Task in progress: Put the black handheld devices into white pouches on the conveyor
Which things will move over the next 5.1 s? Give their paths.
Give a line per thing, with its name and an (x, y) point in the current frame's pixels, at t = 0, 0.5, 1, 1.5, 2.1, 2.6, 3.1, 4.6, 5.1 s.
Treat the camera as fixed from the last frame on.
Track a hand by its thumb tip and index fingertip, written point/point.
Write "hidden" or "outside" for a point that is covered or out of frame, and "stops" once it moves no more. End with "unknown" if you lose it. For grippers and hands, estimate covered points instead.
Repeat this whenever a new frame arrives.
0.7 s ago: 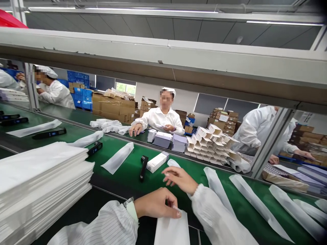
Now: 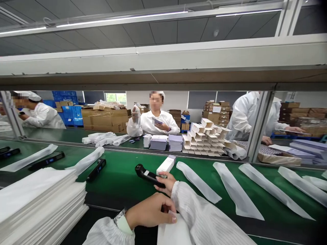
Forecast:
black handheld device: (149, 176) (181, 168) (177, 177) (173, 185) hidden hidden hidden hidden hidden
black handheld device: (97, 169) (97, 169) (97, 169) (97, 169) (97, 169) (97, 169) (97, 169) (170, 175) (168, 180)
white pouch: (174, 231) (175, 231) (171, 222) (169, 223) (161, 215) (182, 181) (251, 182) stops
left hand: (178, 222)/(177, 222) (180, 217)/(179, 219) (175, 192)/(173, 196) (173, 188)/(171, 194) (165, 176)/(165, 172) (178, 226)/(172, 219) (175, 240)/(170, 225) (175, 214)/(170, 215) (178, 212)/(170, 212)
right hand: (155, 176)/(158, 173) (180, 173)/(181, 154) (174, 175)/(178, 170) (174, 186)/(177, 189) (171, 222)/(161, 201) (185, 174)/(185, 167) (142, 193)/(140, 184) (178, 171)/(184, 156) (175, 174)/(180, 159)

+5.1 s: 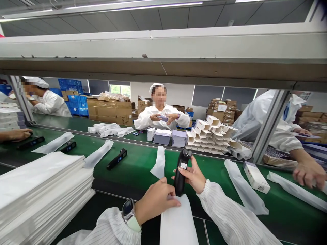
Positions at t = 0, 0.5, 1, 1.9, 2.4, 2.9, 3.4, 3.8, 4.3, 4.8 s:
black handheld device: (181, 172) (183, 170) (178, 181) hidden hidden hidden hidden hidden hidden hidden
black handheld device: (117, 159) (117, 159) (117, 159) (117, 159) (117, 159) (161, 163) (178, 171) (174, 174) (166, 179) hidden
white pouch: (178, 221) (179, 220) (177, 214) (212, 182) (259, 189) stops
white pouch: hidden hidden hidden (176, 224) (176, 224) (176, 226) (176, 230) (177, 220) (182, 213) (199, 188)
left hand: (182, 204)/(173, 203) (183, 206)/(172, 201) (180, 188)/(169, 188) (176, 223)/(171, 213) (176, 219)/(174, 218) (177, 208)/(177, 211) (174, 205)/(172, 207) (174, 208)/(170, 207) (179, 191)/(172, 194) (177, 194)/(173, 191)
right hand: (180, 167)/(186, 154) (182, 163)/(187, 155) (180, 181)/(176, 186) (208, 156)/(207, 160) (148, 180)/(147, 168) (167, 168)/(168, 161) (184, 169)/(188, 150) (177, 171)/(182, 158) (174, 177)/(179, 188) (195, 155)/(200, 164)

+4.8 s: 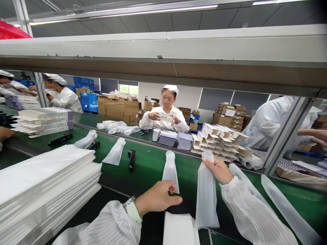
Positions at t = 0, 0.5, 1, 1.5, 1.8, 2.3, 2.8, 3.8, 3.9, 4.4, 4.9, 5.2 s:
black handheld device: (131, 159) (131, 159) (131, 159) (155, 162) (173, 157) (201, 169) (202, 178) hidden hidden hidden hidden hidden
black handheld device: (93, 146) (93, 146) (93, 146) (93, 146) (93, 146) (93, 146) (93, 146) (93, 146) (93, 146) (93, 146) (93, 146) (160, 167)
white pouch: (206, 194) (203, 187) (292, 211) stops
white pouch: (180, 230) (180, 230) (180, 230) (179, 238) (182, 237) (183, 240) (187, 234) (206, 188) (208, 187) (216, 177) stops
white pouch: hidden hidden hidden hidden hidden hidden hidden (180, 229) (180, 229) (179, 224) (180, 219) (177, 217)
left hand: (183, 198)/(178, 194) (180, 231)/(175, 218) (183, 224)/(179, 219) (183, 217)/(181, 218) (183, 215)/(176, 213) (183, 217)/(174, 215) (189, 203)/(180, 204) (181, 225)/(175, 218) (181, 222)/(175, 218) (180, 198)/(176, 203) (186, 195)/(180, 201) (188, 201)/(184, 204)
right hand: (203, 159)/(207, 169) (203, 165)/(203, 160) (154, 178)/(149, 168) (156, 174)/(156, 164) (171, 160)/(175, 152) (190, 179)/(199, 152) (185, 170)/(192, 159) (206, 166)/(206, 163) (203, 164)/(204, 158) (185, 207)/(184, 198) (181, 178)/(178, 181) (160, 175)/(162, 163)

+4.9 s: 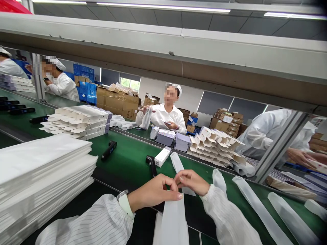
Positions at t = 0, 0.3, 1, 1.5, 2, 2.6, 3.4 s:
black handheld device: (151, 165) (156, 165) (188, 173) hidden hidden hidden hidden
black handheld device: (108, 150) (108, 150) (108, 150) (108, 150) (108, 150) (155, 165) (221, 176)
white pouch: (174, 219) (170, 217) (174, 227) (179, 219) (210, 191) (307, 227) (307, 227)
white pouch: hidden hidden hidden hidden (171, 244) (171, 244) (172, 238)
left hand: (182, 196)/(176, 201) (183, 202)/(179, 204) (184, 204)/(180, 208) (178, 177)/(174, 181) (169, 235)/(164, 216) (171, 221)/(165, 215) (177, 212)/(171, 213)
right hand: (178, 178)/(174, 181) (155, 174)/(158, 161) (188, 166)/(192, 155) (182, 181)/(176, 194) (216, 162)/(216, 168) (141, 177)/(144, 170) (190, 168)/(194, 153)

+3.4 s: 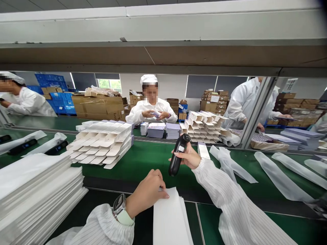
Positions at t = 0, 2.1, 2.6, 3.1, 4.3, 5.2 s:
white pouch: (170, 216) (237, 172) stops
white pouch: hidden outside outside outside (174, 224) (174, 229)

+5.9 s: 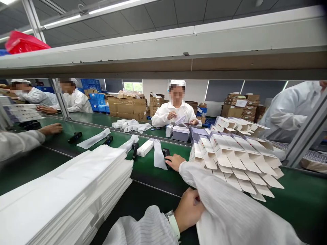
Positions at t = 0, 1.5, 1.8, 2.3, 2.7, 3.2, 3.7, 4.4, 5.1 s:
black handheld device: (166, 154) (264, 178) hidden hidden hidden hidden hidden hidden hidden
black handheld device: (135, 150) (135, 150) (135, 150) (135, 150) (135, 150) (185, 161) (237, 170) (229, 173) hidden
white pouch: (203, 230) (246, 216) (264, 219) (234, 176) (278, 186) stops
white pouch: hidden hidden hidden (221, 226) (221, 226) (219, 230) (222, 233) (232, 230) (235, 200)
left hand: (209, 200)/(210, 203) (220, 168)/(219, 174) (220, 165)/(219, 172) (217, 216)/(208, 206) (212, 214)/(205, 210) (210, 211)/(203, 207) (211, 200)/(207, 201) (216, 191)/(205, 192) (207, 172)/(202, 166)
right hand: (166, 161)/(166, 158) (228, 177)/(219, 181) (232, 195)/(221, 202) (219, 152)/(217, 153) (179, 171)/(175, 164) (184, 168)/(184, 161) (221, 169)/(212, 154) (212, 165)/(212, 161) (220, 162)/(220, 170)

